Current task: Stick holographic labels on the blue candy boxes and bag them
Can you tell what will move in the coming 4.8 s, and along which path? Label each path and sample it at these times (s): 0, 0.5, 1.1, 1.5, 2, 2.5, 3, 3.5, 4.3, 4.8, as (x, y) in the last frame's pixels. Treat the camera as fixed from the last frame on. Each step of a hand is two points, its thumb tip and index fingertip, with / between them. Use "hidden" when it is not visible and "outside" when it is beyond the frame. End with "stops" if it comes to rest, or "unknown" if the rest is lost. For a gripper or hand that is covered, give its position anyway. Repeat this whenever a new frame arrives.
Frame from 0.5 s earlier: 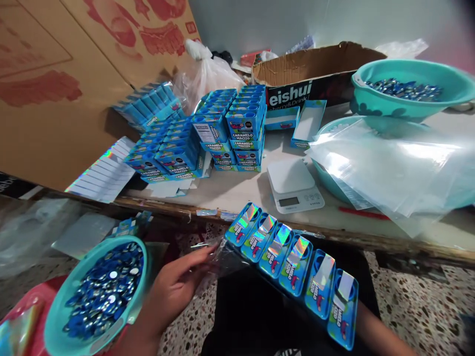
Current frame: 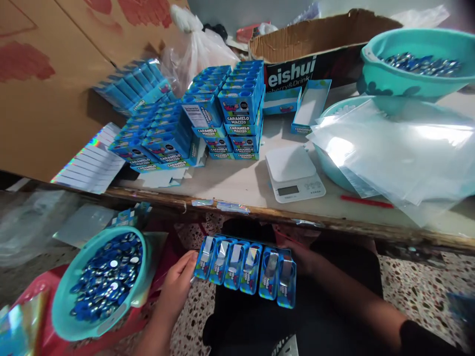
tray of blue candy boxes: (246, 268) (244, 273) (241, 267) (229, 270) (216, 273) (214, 281) (203, 302) (217, 305) (237, 295) (241, 293)
clear plastic bag: hidden hidden (195, 228) (183, 227) (169, 229) (146, 231) (158, 221) (171, 210) (222, 189) (225, 184)
left hand: (201, 252)/(208, 256) (195, 252)/(199, 252) (208, 240)/(210, 235) (192, 246)/(190, 245) (164, 263)/(162, 257) (172, 281)/(175, 275) unknown
right hand: (275, 246)/(274, 254) (273, 250)/(265, 260) (272, 251)/(262, 261) (261, 259)/(247, 270) (249, 272)/(236, 275) (252, 291)/(235, 283) (250, 317)/(228, 300) (236, 271)/(226, 234) (262, 244)/(253, 226) (259, 244)/(248, 232)

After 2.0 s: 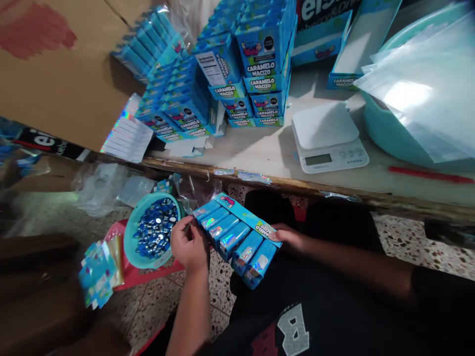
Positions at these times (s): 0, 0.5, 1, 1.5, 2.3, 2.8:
tray of blue candy boxes: (237, 235) (237, 241) (228, 257) (239, 261) (258, 256) (261, 254)
clear plastic bag: (194, 195) (174, 193) (183, 184) (193, 174) (242, 154) (246, 150)
left hand: (193, 222)/(191, 218) (200, 237)/(202, 233) unknown
right hand: (269, 239)/(256, 240) (272, 254)/(256, 246) (270, 275)/(249, 259) (258, 235)/(248, 200) (284, 213)/(275, 194) (281, 213)/(270, 200)

